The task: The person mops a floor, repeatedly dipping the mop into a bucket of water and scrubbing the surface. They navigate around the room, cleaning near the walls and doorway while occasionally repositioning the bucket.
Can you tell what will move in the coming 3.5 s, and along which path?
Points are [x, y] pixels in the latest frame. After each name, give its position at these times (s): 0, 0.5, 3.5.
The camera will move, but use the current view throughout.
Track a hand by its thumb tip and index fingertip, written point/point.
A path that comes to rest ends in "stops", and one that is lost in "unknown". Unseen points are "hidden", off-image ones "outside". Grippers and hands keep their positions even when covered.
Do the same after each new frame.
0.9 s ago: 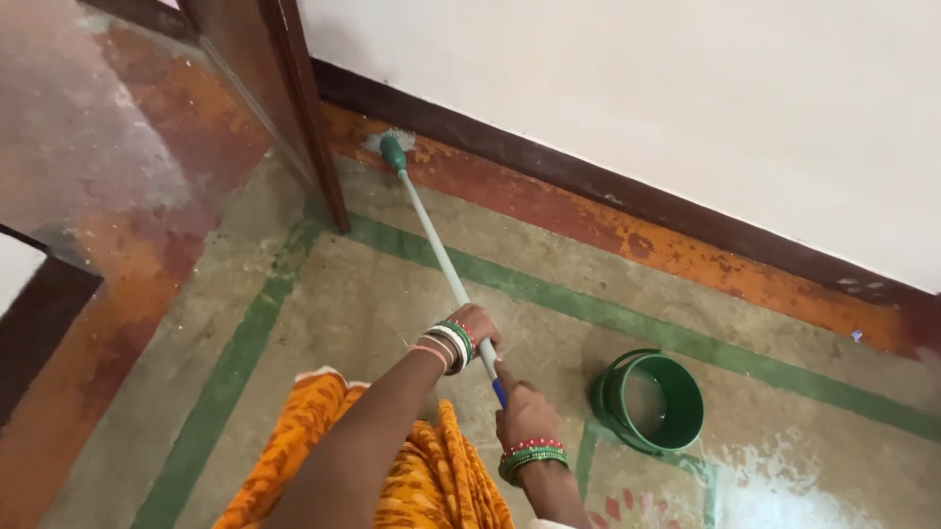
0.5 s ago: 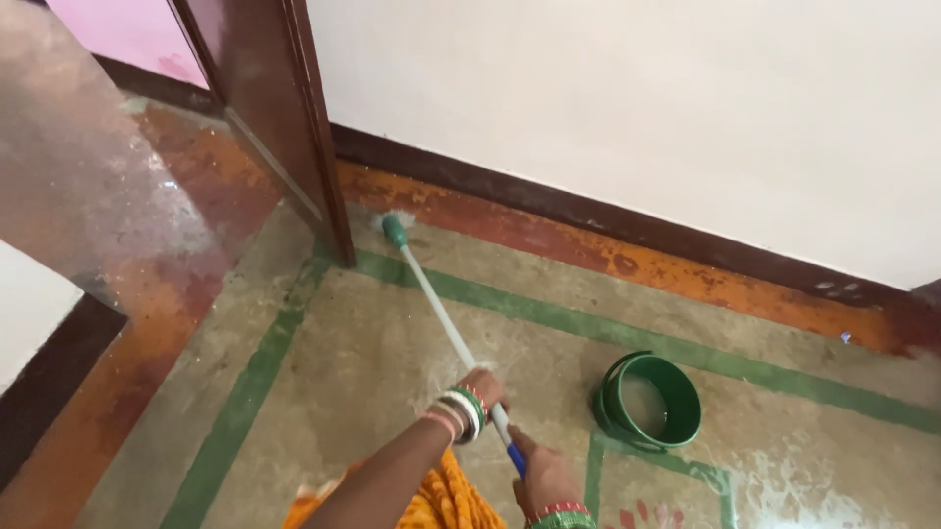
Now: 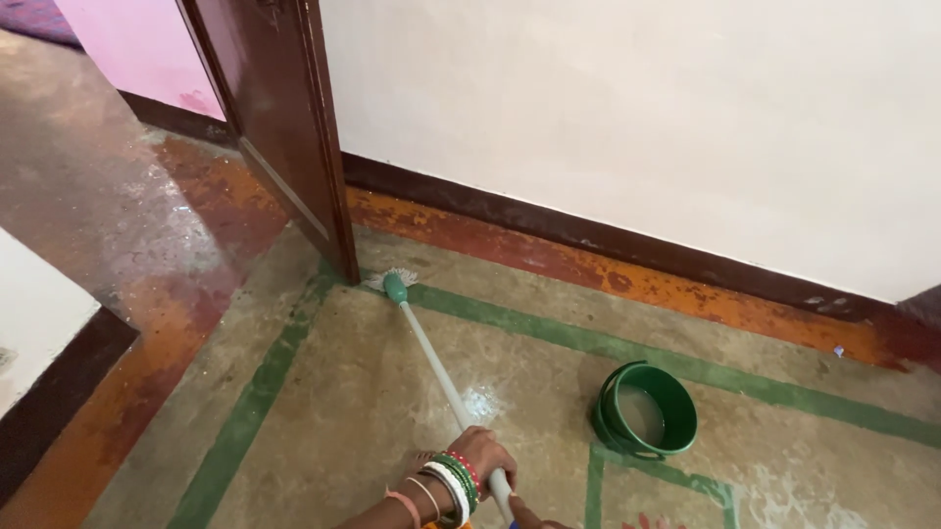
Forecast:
mop with white handle and green head: [445, 384] [439, 307] [499, 315]
left hand: [489, 485]/[506, 483] [479, 378]/[490, 376] [528, 374]/[529, 363]
right hand: [533, 510]/[520, 472] [505, 427]/[491, 380] [532, 462]/[545, 419]

